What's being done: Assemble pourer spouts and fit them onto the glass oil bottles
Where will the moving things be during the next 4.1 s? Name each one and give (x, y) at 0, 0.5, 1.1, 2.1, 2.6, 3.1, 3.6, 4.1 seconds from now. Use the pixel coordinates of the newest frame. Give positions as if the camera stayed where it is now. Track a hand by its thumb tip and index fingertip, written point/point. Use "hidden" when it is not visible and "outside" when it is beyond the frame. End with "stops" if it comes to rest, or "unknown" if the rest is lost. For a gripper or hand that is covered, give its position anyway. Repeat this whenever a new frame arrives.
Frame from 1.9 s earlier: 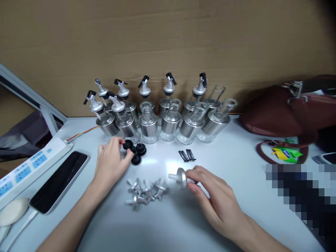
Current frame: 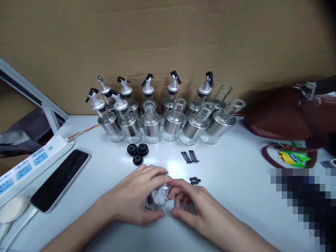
silver spout body: (165, 190) (162, 191) (162, 195) (158, 206) stops
pile of silver spout bodies: (155, 198) (154, 196) (153, 198) (133, 210) stops
glass oil bottle with steel sleeve: (130, 126) (130, 126) (130, 126) (126, 127) (119, 122) (165, 178) (180, 164) (172, 177)
silver spout body: (120, 104) (120, 104) (120, 104) (121, 105) (119, 80) (176, 152) (205, 135) (183, 161)
black spout lever: (114, 92) (114, 92) (114, 92) (113, 95) (96, 39) (185, 143) (236, 120) (196, 154)
left hand: (161, 215)/(173, 185) (163, 200)/(166, 190) (164, 201)/(164, 189) (128, 175)/(135, 176) (121, 168)/(99, 153) (174, 193)/(160, 150) (177, 190)/(179, 157) (175, 209)/(180, 158)
right hand: (173, 210)/(167, 195) (170, 214)/(163, 194) (171, 210)/(173, 200) (112, 112)/(118, 96) (93, 87)/(99, 79) (175, 169)/(166, 157) (213, 150)/(204, 136) (186, 174)/(173, 150)

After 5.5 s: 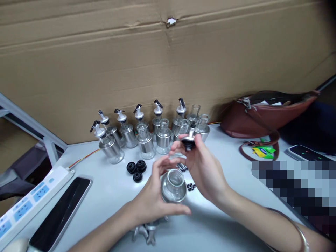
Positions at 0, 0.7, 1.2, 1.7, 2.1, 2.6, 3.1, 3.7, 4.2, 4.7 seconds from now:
pile of silver spout bodies: (147, 232) (147, 232) (147, 232) (147, 232) (147, 232) (147, 232) (142, 223) (137, 205) stops
glass oil bottle with steel sleeve: (173, 186) (121, 142) (128, 143) (128, 145) stops
silver spout body: (190, 137) (224, 116) (221, 107) (196, 122) (190, 128) (157, 179) (149, 197) (177, 190) (175, 205) (176, 213)
black spout lever: (193, 126) (235, 102) (226, 96) (195, 114) (188, 121) (151, 171) (142, 190) (172, 179) (176, 197) (177, 203)
small black spout cap: hidden hidden hidden hidden hidden hidden hidden hidden (172, 193) (173, 200)
black rubber stopper: (188, 144) (219, 125) (215, 114) (196, 128) (190, 137) hidden hidden (177, 204) (172, 224) (173, 237)
left hand: (190, 211)/(172, 161) (107, 143)/(102, 134) (121, 136)/(120, 133) (121, 136)/(123, 130) (132, 141)/(142, 129) (131, 145)/(140, 136) (146, 237)/(143, 199) (179, 205)/(182, 192) (175, 219)/(179, 218) (183, 229)/(181, 232)
right hand: (195, 132)/(181, 139) (234, 112)/(214, 117) (216, 108)/(212, 110) (185, 135)/(193, 127) (182, 138)/(185, 131) (162, 205)/(154, 179) (160, 225)/(150, 203) (181, 220)/(181, 200) (179, 208)/(172, 189) (182, 204)/(176, 209)

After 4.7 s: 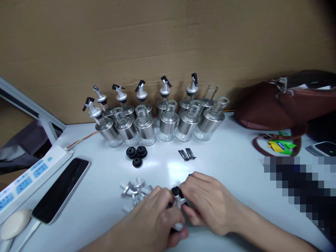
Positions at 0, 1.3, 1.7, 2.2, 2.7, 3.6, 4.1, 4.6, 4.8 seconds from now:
silver spout body: (177, 205) (178, 216) (179, 216) (183, 207) (179, 219) (190, 232) (186, 223) (185, 220) (185, 220)
black spout lever: (181, 196) (196, 154) (192, 155) (193, 152) stops
small black spout cap: (175, 190) (178, 206) (179, 205) (183, 194) (184, 199) (200, 160) (202, 170) (195, 170) (195, 171)
black rubber stopper: (173, 230) hidden hidden hidden (166, 226) (167, 236) hidden hidden hidden
left hand: (183, 221)/(182, 224) (191, 238)/(176, 236) (191, 238)/(176, 237) (195, 235)/(179, 229) (190, 248)/(179, 220) (190, 238)/(174, 242) (183, 232)/(172, 243) (180, 229)/(171, 241) (183, 231)/(173, 242)
right hand: (186, 198)/(179, 201) (200, 158)/(195, 156) (193, 159)/(188, 156) (187, 186)/(175, 189) (184, 198)/(176, 208) (195, 167)/(199, 163) (206, 173)/(200, 174) (200, 168)/(194, 172) (196, 167)/(191, 173)

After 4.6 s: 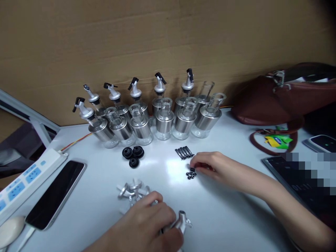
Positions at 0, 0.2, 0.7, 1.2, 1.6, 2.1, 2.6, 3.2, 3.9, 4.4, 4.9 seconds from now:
silver spout body: (181, 222) (181, 222) (181, 222) (180, 221) (180, 211) (174, 202) (178, 220) (176, 219) (175, 225) (170, 203) (169, 206)
black rubber stopper: hidden hidden hidden hidden (172, 226) (164, 203) (167, 219) (164, 220) (163, 228) (160, 205) (161, 207)
left hand: (176, 232)/(167, 244) (179, 234)/(169, 244) (182, 242)/(170, 242) (184, 248)/(168, 241) (191, 231)/(175, 219) (177, 223)/(165, 193) (170, 222)/(165, 218) (166, 232)/(159, 204) (161, 241)/(151, 210) (159, 210)/(157, 193) (156, 205)/(155, 199)
right hand: (197, 166)/(191, 171) (193, 166)/(188, 171) (193, 166)/(186, 172) (198, 169)/(193, 173) (194, 163)/(186, 164) (179, 202)/(174, 202) (180, 214)/(182, 215) (184, 228)/(182, 222) (189, 236)/(188, 234) (175, 196)/(185, 223) (176, 205)/(185, 222)

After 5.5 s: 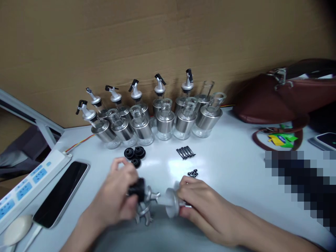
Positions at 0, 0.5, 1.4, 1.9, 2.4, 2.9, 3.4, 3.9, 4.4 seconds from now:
pile of silver spout bodies: (145, 208) (145, 208) (146, 201) (137, 208) (138, 218) stops
silver spout body: (173, 203) (171, 191) (161, 209) (157, 209) (159, 212) stops
black rubber stopper: (137, 190) (124, 163) (122, 164) (122, 164) (124, 165) stops
left hand: (134, 185)/(135, 191) (125, 165)/(120, 170) (156, 236)/(154, 189) (145, 189)/(145, 183) (121, 160)/(125, 158) (125, 161)/(124, 161) (121, 163)/(123, 161) (116, 156)/(113, 151) (97, 121)/(93, 117)
right hand: (180, 207)/(188, 217) (173, 201)/(186, 212) (173, 221)/(163, 214) (171, 219)/(160, 213) (172, 209)/(166, 212) (173, 209)/(168, 212) (173, 207)/(167, 211) (174, 206)/(171, 211) (178, 203)/(170, 208)

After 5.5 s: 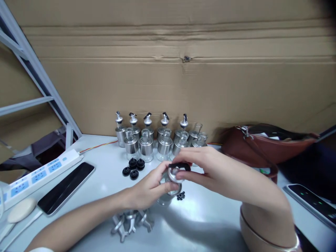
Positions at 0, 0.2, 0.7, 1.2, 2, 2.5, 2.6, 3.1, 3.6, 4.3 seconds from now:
glass oil bottle with steel sleeve: (168, 189) (170, 193) (167, 192) (166, 194) (168, 197) (170, 198) (171, 198) (173, 201) stops
left hand: (179, 184)/(181, 169) (178, 188)/(182, 171) (174, 181)/(181, 171) (173, 184)/(177, 179) (176, 192)/(177, 181) (176, 196)/(174, 181) (175, 195)/(172, 182) (178, 198)/(178, 196) (180, 200)/(176, 195) (176, 202)/(172, 188)
right hand: (175, 171)/(172, 173) (174, 175)/(174, 178) (176, 171)/(174, 174) (175, 171)/(181, 183) (168, 169)/(176, 174) (179, 170)/(172, 175) (180, 170)/(173, 177) (166, 177)/(173, 190) (174, 170)/(168, 181) (185, 172)/(173, 179)

